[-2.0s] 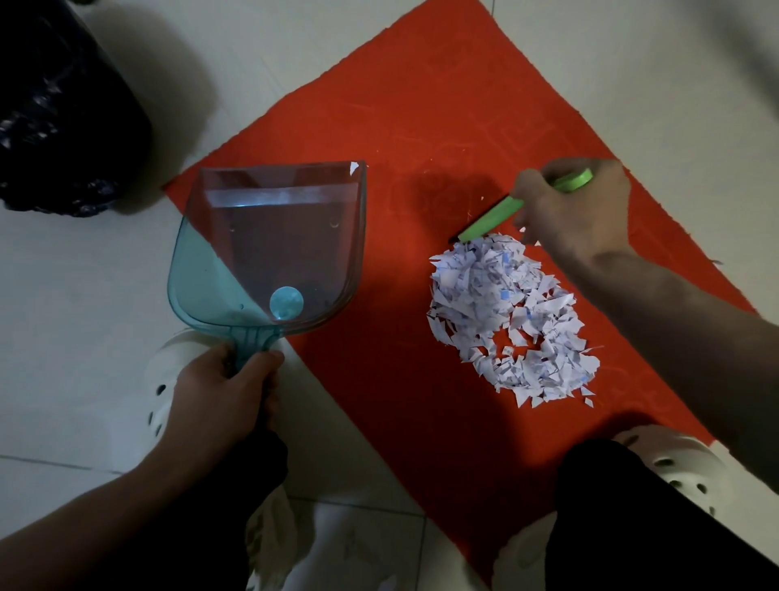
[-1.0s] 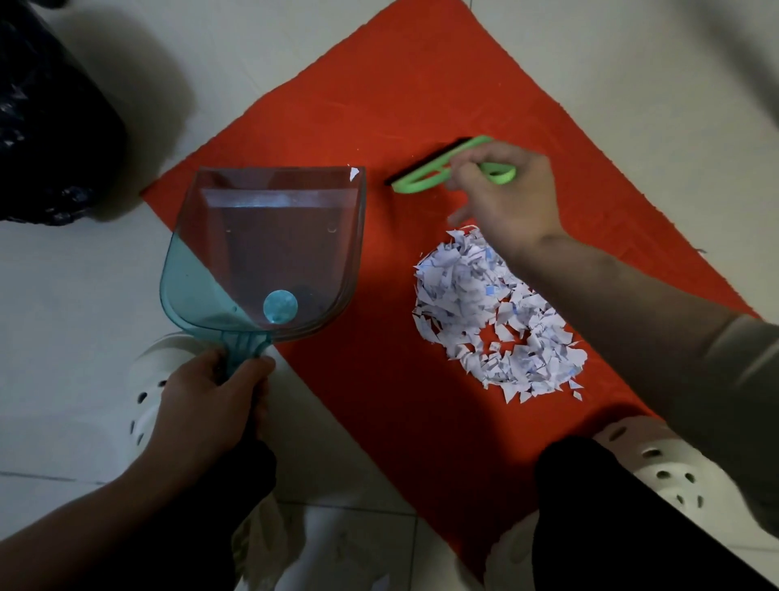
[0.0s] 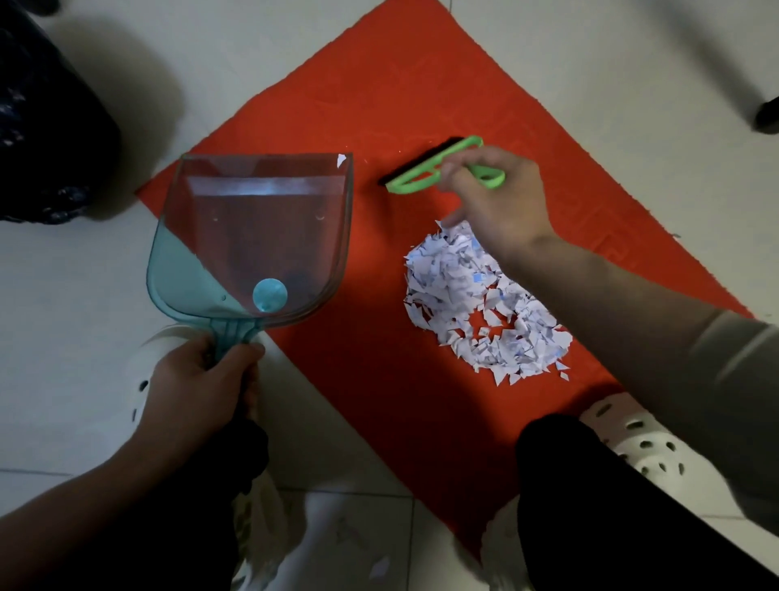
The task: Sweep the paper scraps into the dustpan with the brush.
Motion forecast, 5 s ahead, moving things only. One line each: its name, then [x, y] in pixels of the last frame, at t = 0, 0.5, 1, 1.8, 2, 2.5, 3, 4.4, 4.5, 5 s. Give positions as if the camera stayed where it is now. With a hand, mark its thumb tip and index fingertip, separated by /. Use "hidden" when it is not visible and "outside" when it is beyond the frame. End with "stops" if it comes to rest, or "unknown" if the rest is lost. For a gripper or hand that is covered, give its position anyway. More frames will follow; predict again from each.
translucent teal dustpan: [253, 241] [250, 249] [277, 252] [343, 288] [373, 314] [377, 353] [361, 355] [341, 388] [341, 390] [350, 393]
green hand brush: [438, 167] [458, 223] [460, 208] [609, 316] [623, 359] [597, 384] [535, 316] [537, 341] [542, 345] [535, 346]
pile of white paper scraps: [481, 303] [481, 306] [485, 302] [485, 302] [485, 302] [485, 302] [467, 290] stops
left hand: [259, 341]/[255, 371] [255, 345]/[251, 372] [269, 350]/[263, 370] [294, 385]/[268, 411] [313, 411]/[284, 440] [322, 455]/[304, 466] [300, 461]/[285, 475] [269, 491]/[252, 495] [271, 492]/[252, 496] [281, 485]/[263, 487]
right hand: [445, 169]/[441, 167] [479, 206]/[465, 216] [480, 199]/[468, 207] [638, 303]/[625, 317] [656, 340]/[637, 353] [614, 351]/[600, 371] [550, 300]/[538, 314] [558, 329]/[540, 336] [558, 329]/[543, 337] [544, 333]/[530, 338]

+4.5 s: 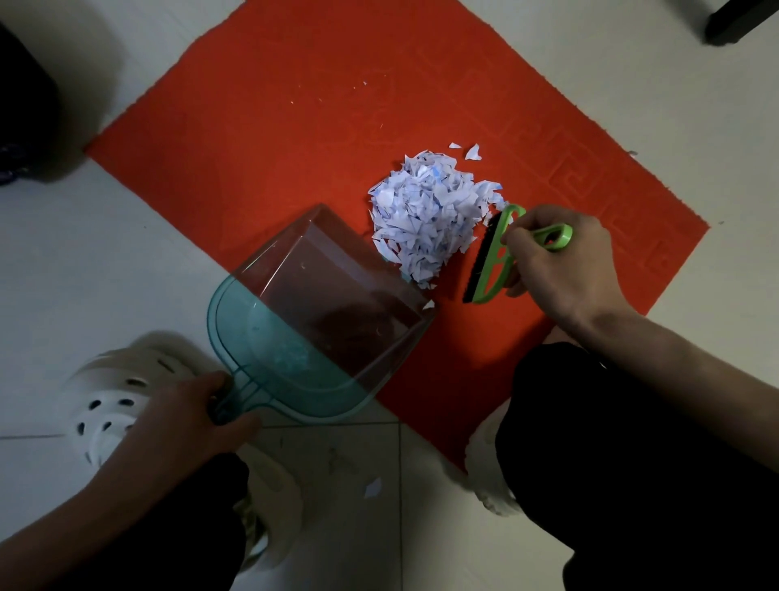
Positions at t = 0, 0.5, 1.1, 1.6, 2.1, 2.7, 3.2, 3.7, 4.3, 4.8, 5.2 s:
translucent teal dustpan: [315, 319] [326, 323] [341, 302] [348, 294] [349, 293] [351, 293] [353, 288] stops
green hand brush: [503, 251] [498, 256] [522, 244] [529, 206] [537, 233] [518, 244] [491, 241] [492, 231] [491, 230] [524, 202] [471, 229]
pile of white paper scraps: [427, 214] [427, 214] [427, 214] [427, 214] [427, 214] [424, 217] [408, 223] stops
left hand: [257, 419]/[236, 417] [267, 414]/[247, 411] [291, 383]/[267, 390] [304, 371]/[279, 379] [306, 368]/[278, 378] [309, 366]/[280, 376] [312, 363]/[285, 372] stops
right hand: [516, 233]/[503, 243] [505, 242]/[493, 250] [535, 227]/[522, 226] [533, 206]/[519, 200] [549, 208]/[532, 210] [527, 223]/[508, 223] [510, 224]/[485, 222] [503, 224]/[485, 224] [504, 226]/[483, 223] [536, 186]/[519, 185] [491, 222]/[467, 222]

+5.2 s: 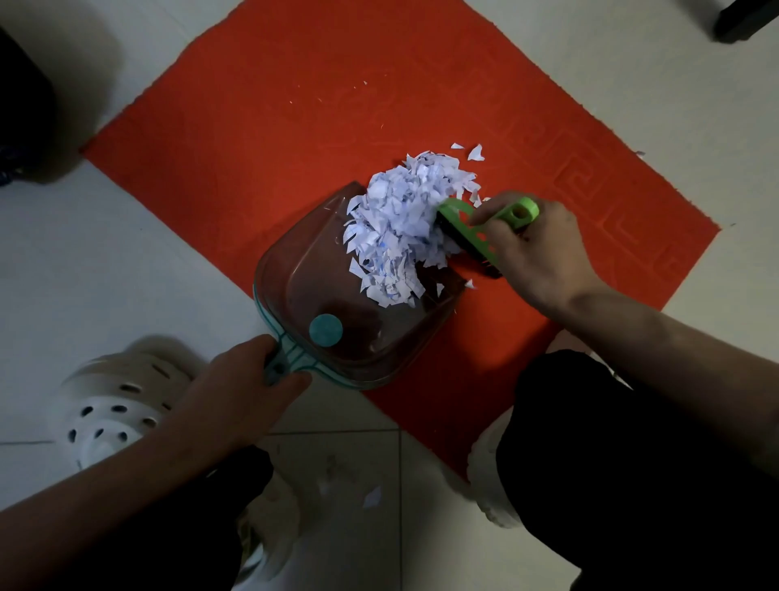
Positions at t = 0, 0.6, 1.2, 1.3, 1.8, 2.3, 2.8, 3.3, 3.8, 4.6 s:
translucent teal dustpan: [353, 289] [355, 289] [354, 289] [353, 288] [354, 288] [350, 286] [342, 286] [344, 286] [349, 284] [339, 278]
green hand brush: [473, 232] [495, 156] [499, 168] [483, 185] [505, 217] [512, 259] [499, 242] [497, 231] [477, 233] [504, 276]
left hand: [311, 364]/[283, 373] [311, 364]/[284, 373] [314, 363]/[281, 376] [313, 363]/[283, 375] [312, 363]/[283, 372] [307, 364]/[276, 374] [299, 363]/[275, 369] [302, 364]/[274, 372] [305, 360]/[277, 368] [293, 359]/[268, 366]
right hand: [494, 225]/[469, 225] [512, 170]/[481, 160] [517, 171]/[494, 168] [501, 189]/[477, 189] [512, 192]/[499, 206] [524, 222]/[512, 236] [514, 224]/[504, 226] [511, 214]/[493, 211] [494, 220]/[470, 214] [509, 264]/[499, 270]

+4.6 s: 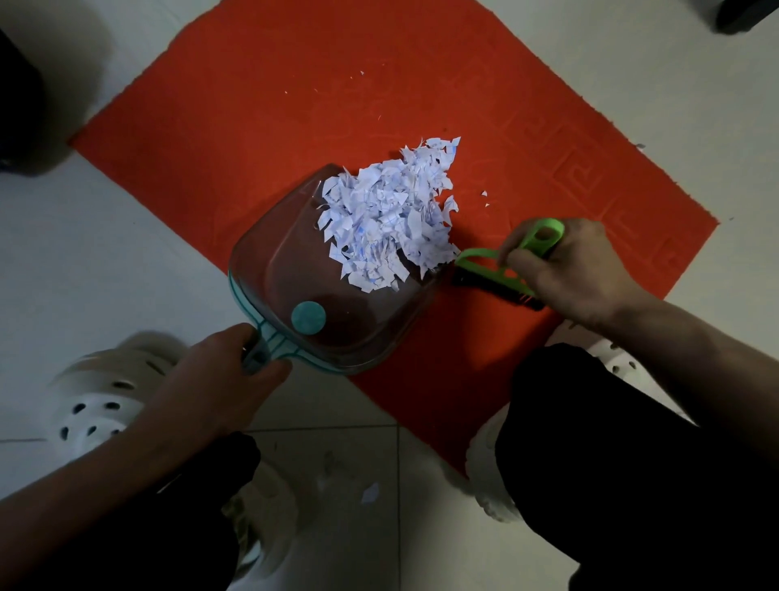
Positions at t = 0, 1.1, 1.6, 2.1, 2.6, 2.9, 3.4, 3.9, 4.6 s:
green hand brush: [504, 271] [534, 211] [481, 221] [441, 243] [469, 242] [502, 213] [497, 214] [491, 227] [515, 182]
pile of white paper scraps: [388, 217] [388, 217] [385, 221] [374, 227] stops
right hand: [510, 258]/[499, 264] [541, 195]/[527, 197] [498, 200]/[472, 202] [459, 228]/[432, 226] [474, 214]/[460, 225] [513, 187]/[497, 192] [522, 199]/[497, 193] [514, 216]/[495, 207] [528, 189]/[516, 177]

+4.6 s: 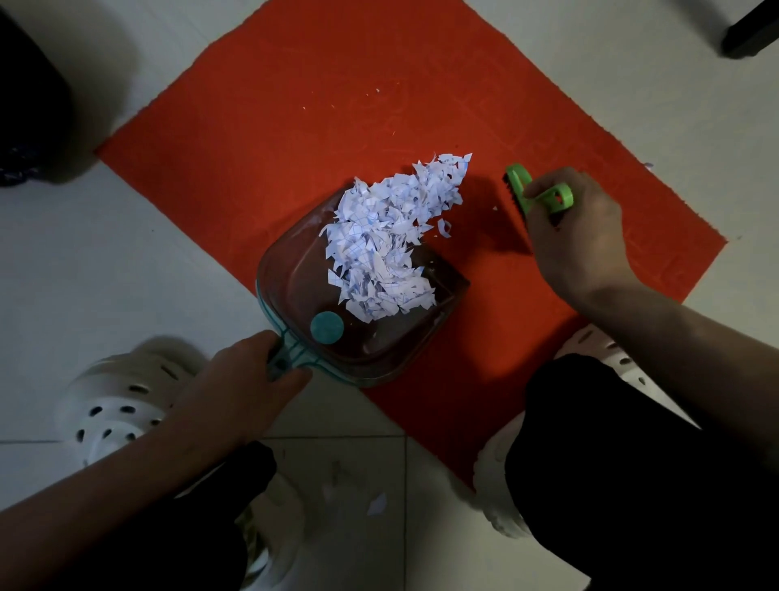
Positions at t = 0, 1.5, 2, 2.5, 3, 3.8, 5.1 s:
green hand brush: [527, 199] [520, 229] [517, 236] [528, 227] [543, 235] [483, 239] [513, 227]
right hand: [539, 206]/[528, 195] [534, 262]/[519, 244] [536, 271]/[519, 249] [541, 252]/[524, 238] [551, 259]/[533, 244] [501, 256]/[477, 244] [527, 256]/[510, 242]

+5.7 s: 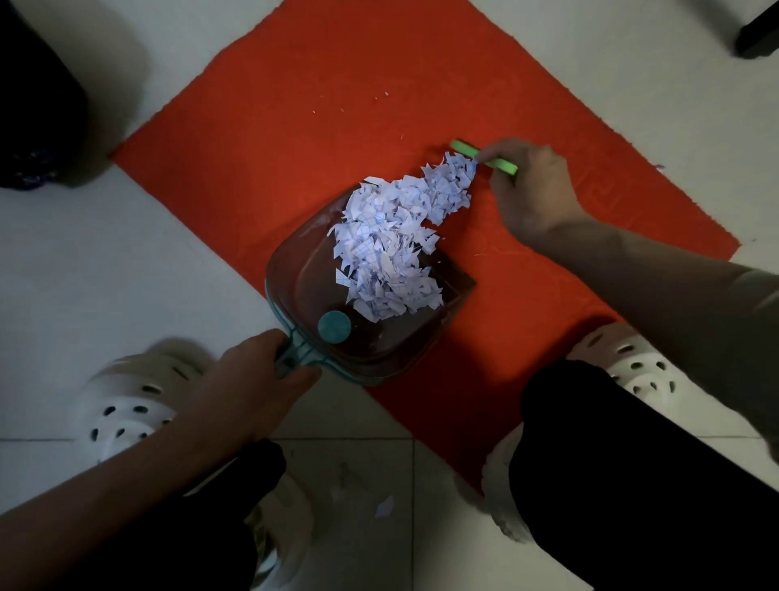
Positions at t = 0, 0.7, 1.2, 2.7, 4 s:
green hand brush: [482, 156] [449, 192] [409, 190] [422, 134] [418, 193]
pile of white paper scraps: [393, 240] [390, 247] [391, 251] [386, 253] [384, 255]
left hand: [319, 361]/[293, 368] [318, 360]/[291, 369] [317, 360]/[292, 369] [311, 350]/[285, 359] [310, 348]/[288, 355]
right hand: [503, 173]/[478, 163] [480, 193]/[448, 196] [436, 196]/[407, 194] [447, 133]/[419, 140] [450, 197]/[415, 197]

